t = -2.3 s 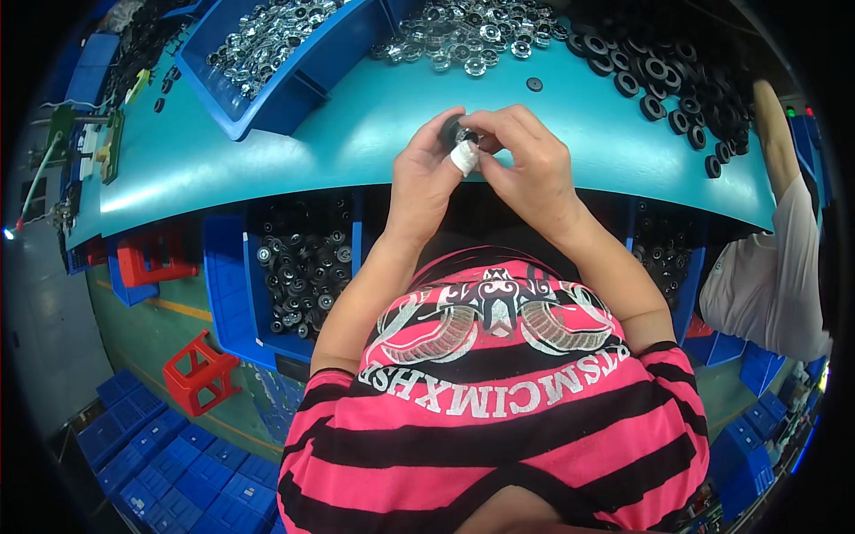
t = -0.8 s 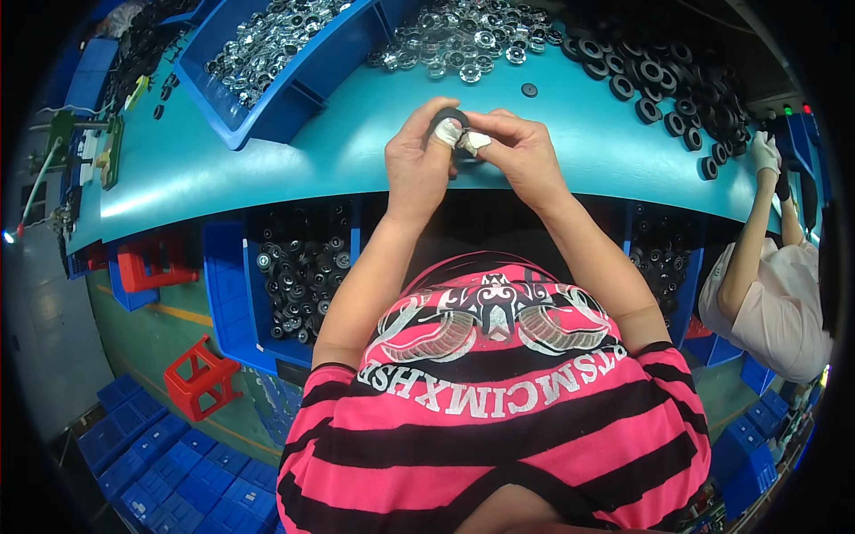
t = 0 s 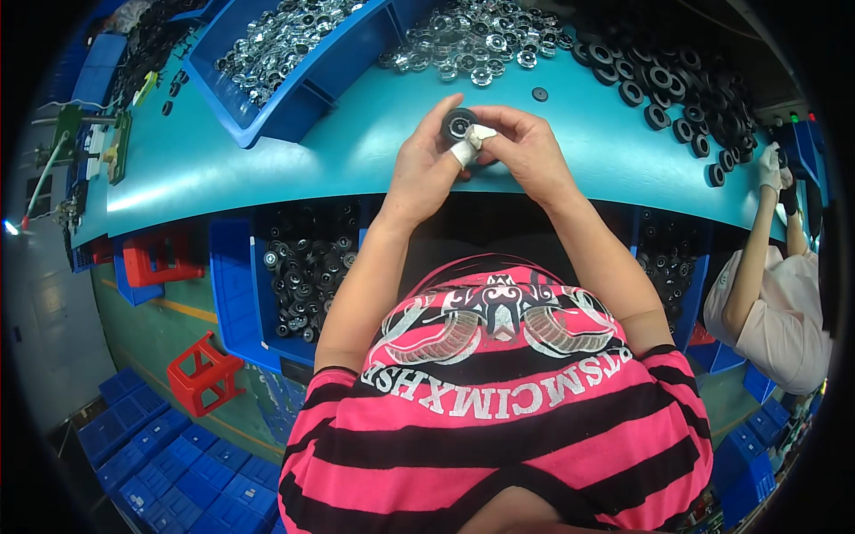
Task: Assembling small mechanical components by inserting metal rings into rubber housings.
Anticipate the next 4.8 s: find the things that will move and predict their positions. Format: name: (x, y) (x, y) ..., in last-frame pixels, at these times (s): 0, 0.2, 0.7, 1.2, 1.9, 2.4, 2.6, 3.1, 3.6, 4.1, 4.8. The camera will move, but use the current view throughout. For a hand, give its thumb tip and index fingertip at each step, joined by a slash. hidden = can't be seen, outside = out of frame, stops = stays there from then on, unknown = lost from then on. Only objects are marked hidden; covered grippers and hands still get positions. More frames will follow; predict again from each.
chrome metal hub: (458, 127) (461, 131) (470, 133) (478, 130) (463, 128) (453, 127) (454, 129) (458, 137) (461, 139) hidden hidden
black rubber tire: hidden hidden hidden hidden hidden hidden hidden hidden hidden (581, 5) (483, 139)
left hand: (471, 145)/(460, 101) (470, 151)/(457, 104) (471, 149)/(461, 106) (469, 143)/(463, 114) (457, 133)/(460, 129) (461, 144)/(449, 104) (469, 153)/(454, 107) (473, 159)/(459, 121) (472, 157)/(461, 121) (293, 302)/(274, 279) (501, 157)/(482, 107)
right hand: (475, 136)/(466, 117) (472, 138)/(463, 117) (475, 137)/(466, 120) (490, 132)/(473, 105) (484, 138)/(467, 121) (478, 137)/(459, 109) (479, 138)/(460, 114) (480, 137)/(464, 121) (482, 136)/(468, 117) (569, 8)/outside (494, 163)/(482, 117)

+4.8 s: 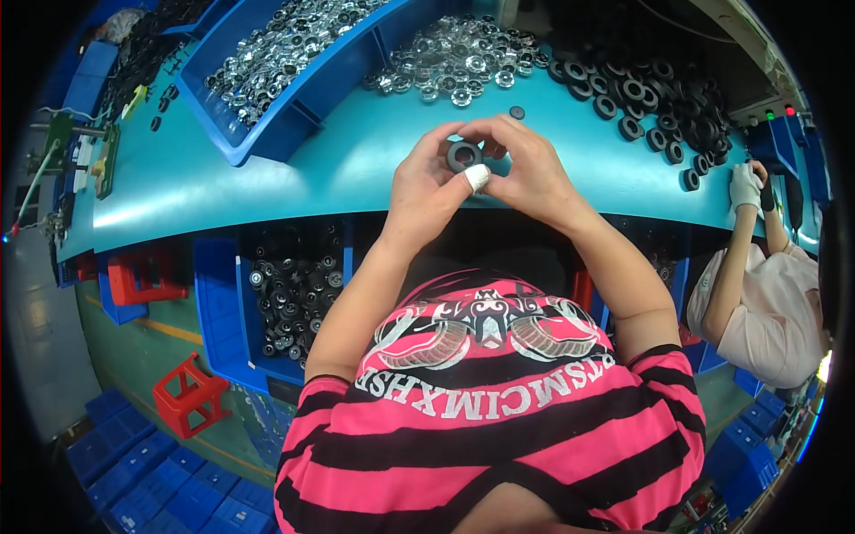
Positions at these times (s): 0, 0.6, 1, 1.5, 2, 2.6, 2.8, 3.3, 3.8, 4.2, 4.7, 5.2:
black rubber tire: (464, 156) (440, 167) (427, 159) (436, 161) (438, 164) (439, 161) (434, 160) (427, 162) (433, 157) (432, 150) (446, 156) (443, 152)
chrome metal hub: (504, 79) (508, 84) (489, 127) (466, 160) (451, 164) (447, 168) (443, 168) (430, 164) (434, 157) (434, 151) (447, 160) (448, 151)
left hand: (481, 173)/(463, 125) (459, 187)/(440, 147) (389, 151)/(439, 139) (399, 154)/(440, 143) (412, 157)/(449, 145) (424, 160)/(446, 144) (442, 165)/(448, 146) (433, 162)/(434, 146) (432, 154)/(438, 142) (436, 159)/(437, 133) (448, 179)/(440, 132) (456, 174)/(446, 136)
right hand: (474, 179)/(463, 135) (503, 94)/(504, 75) (485, 142)/(481, 112) (468, 176)/(466, 147) (465, 180)/(455, 154) (466, 178)/(455, 162) (462, 180)/(450, 158) (443, 187)/(434, 161) (449, 172)/(438, 150) (453, 166)/(440, 147) (453, 161)/(445, 152) (463, 155)/(448, 146)

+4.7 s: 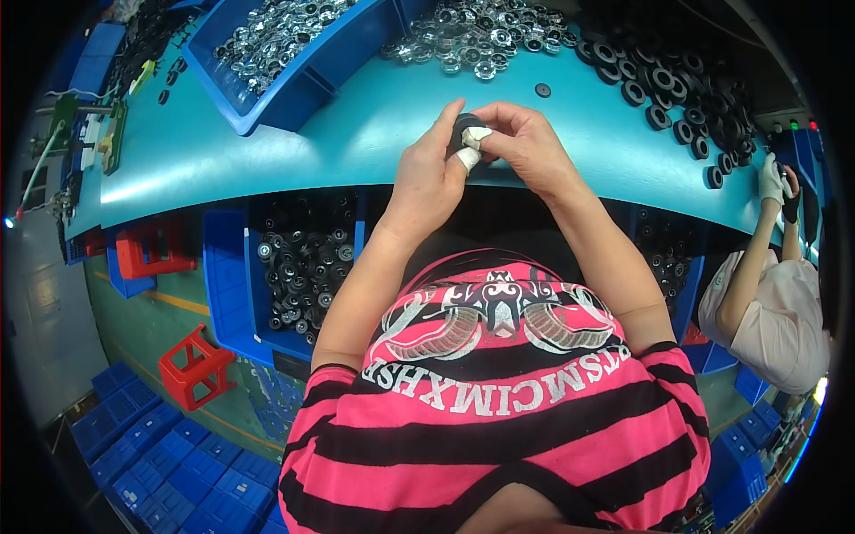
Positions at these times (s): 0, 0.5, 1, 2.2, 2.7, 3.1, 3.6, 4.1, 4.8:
black rubber tire: hidden hidden hidden hidden hidden (470, 150) (450, 161) (460, 151) (464, 150)
chrome metal hub: hidden hidden hidden hidden hidden hidden hidden (527, 103) (493, 143)
left hand: (467, 155)/(460, 105) (477, 150)/(468, 110) (469, 152)/(457, 119) (424, 207)/(430, 178) (472, 188)/(481, 160) (440, 131)/(466, 115) (424, 140)/(453, 136) (442, 156)/(459, 123) (433, 145)/(470, 129)
right hand: (474, 136)/(465, 127) (484, 130)/(468, 120) (480, 126)/(463, 123) outside (563, 10)/outside (481, 160)/(468, 122) (550, 65)/(555, 47) (524, 118)/(524, 89) (497, 161)/(496, 130)

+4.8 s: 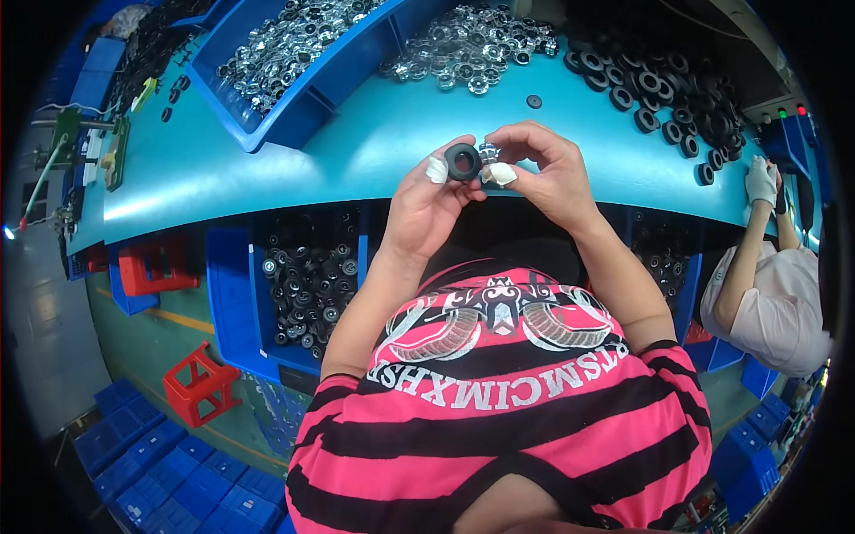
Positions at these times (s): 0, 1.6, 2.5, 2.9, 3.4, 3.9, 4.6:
chrome metal hub: (489, 154) (484, 162) (447, 163) (455, 157) (464, 160) (465, 158) (464, 152)
left hand: (433, 158)/(467, 142) (483, 181)/(464, 146) (447, 158)/(452, 144) (452, 152)/(462, 139) (462, 167)/(463, 134) (466, 174)/(462, 132) (471, 168)/(462, 127)
right hand: (494, 171)/(491, 142) (490, 179)/(480, 153) (471, 182)/(462, 156) (474, 172)/(469, 150) (478, 165)/(467, 150) (468, 160)/(462, 148) (469, 152)/(464, 141)

